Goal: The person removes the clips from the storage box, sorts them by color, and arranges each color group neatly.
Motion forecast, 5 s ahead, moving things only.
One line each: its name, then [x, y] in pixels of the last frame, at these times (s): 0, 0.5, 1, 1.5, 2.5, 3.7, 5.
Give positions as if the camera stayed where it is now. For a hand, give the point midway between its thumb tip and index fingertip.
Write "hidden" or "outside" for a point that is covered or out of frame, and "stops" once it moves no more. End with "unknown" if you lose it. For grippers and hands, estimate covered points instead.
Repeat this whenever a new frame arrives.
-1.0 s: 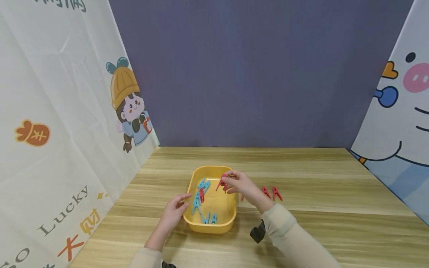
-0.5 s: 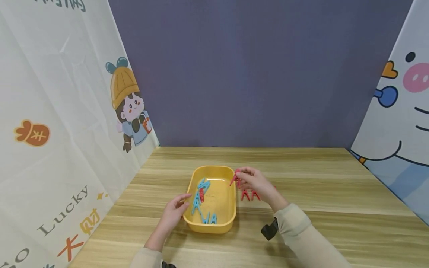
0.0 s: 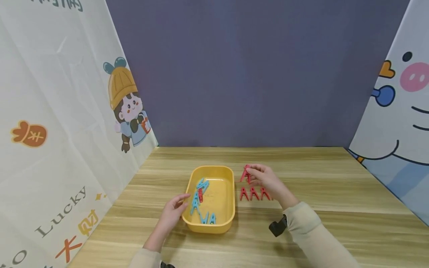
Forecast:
red plastic clothespin: [245, 174] [257, 171] [263, 171] [268, 173] [278, 177] [285, 187] [284, 192]
right hand: [248, 170] [259, 165] [265, 166] [271, 169] [282, 174] [289, 187] [288, 191]

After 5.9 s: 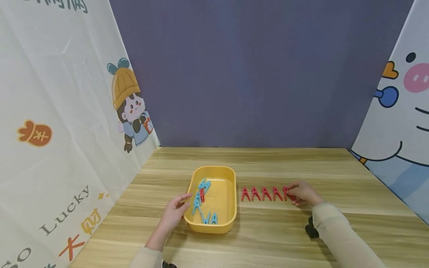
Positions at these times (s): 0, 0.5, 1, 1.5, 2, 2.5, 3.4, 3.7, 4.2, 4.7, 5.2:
right hand: [291, 192] [293, 188] [285, 177] [270, 167] [253, 165] [238, 168] [217, 175] [210, 178] [203, 181] [200, 184] [199, 191]

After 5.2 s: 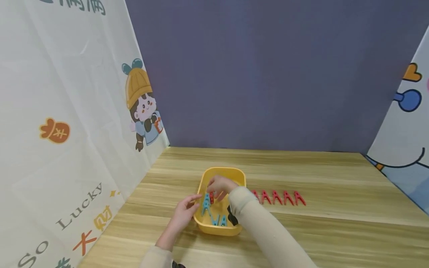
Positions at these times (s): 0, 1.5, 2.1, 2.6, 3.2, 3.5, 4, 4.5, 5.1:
red plastic clothespin: [212, 198] [207, 199] [210, 192] [214, 185] [218, 180] [223, 179] [235, 177] [245, 176] [261, 174]
right hand: [208, 192] [207, 200] [210, 194] [210, 186] [213, 180] [220, 176] [232, 172] [243, 170] [262, 169]

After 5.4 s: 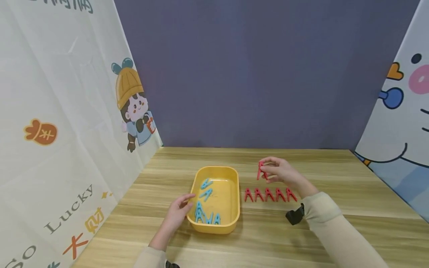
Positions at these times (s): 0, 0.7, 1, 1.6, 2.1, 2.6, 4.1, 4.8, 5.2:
red plastic clothespin: [261, 171] [270, 172] [274, 171] [288, 175] [295, 181] [299, 185] [301, 192] stops
right hand: [263, 167] [272, 167] [277, 166] [291, 171] [299, 178] [302, 184] [304, 191] stops

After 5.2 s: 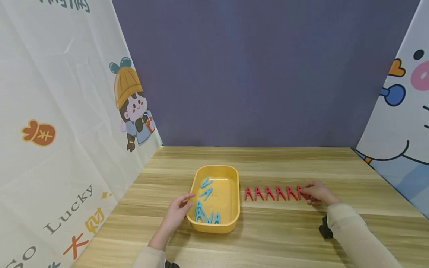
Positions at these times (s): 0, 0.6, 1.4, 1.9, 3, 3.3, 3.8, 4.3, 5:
right hand: [306, 192] [301, 178] [274, 169] [255, 170] [229, 182] [224, 188] [218, 199] [214, 209] [215, 218]

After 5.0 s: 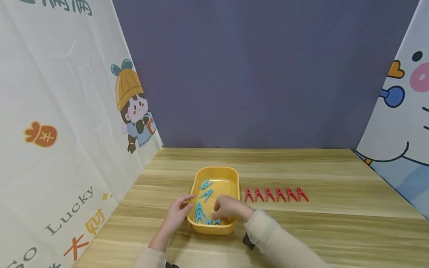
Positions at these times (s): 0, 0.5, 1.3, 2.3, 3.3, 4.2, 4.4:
light blue plastic clothespin: [217, 221] [217, 221] [212, 216] [211, 207] [225, 199] [240, 194] [244, 194]
right hand: [215, 219] [215, 222] [209, 218] [211, 205] [224, 194] [241, 188] [244, 187]

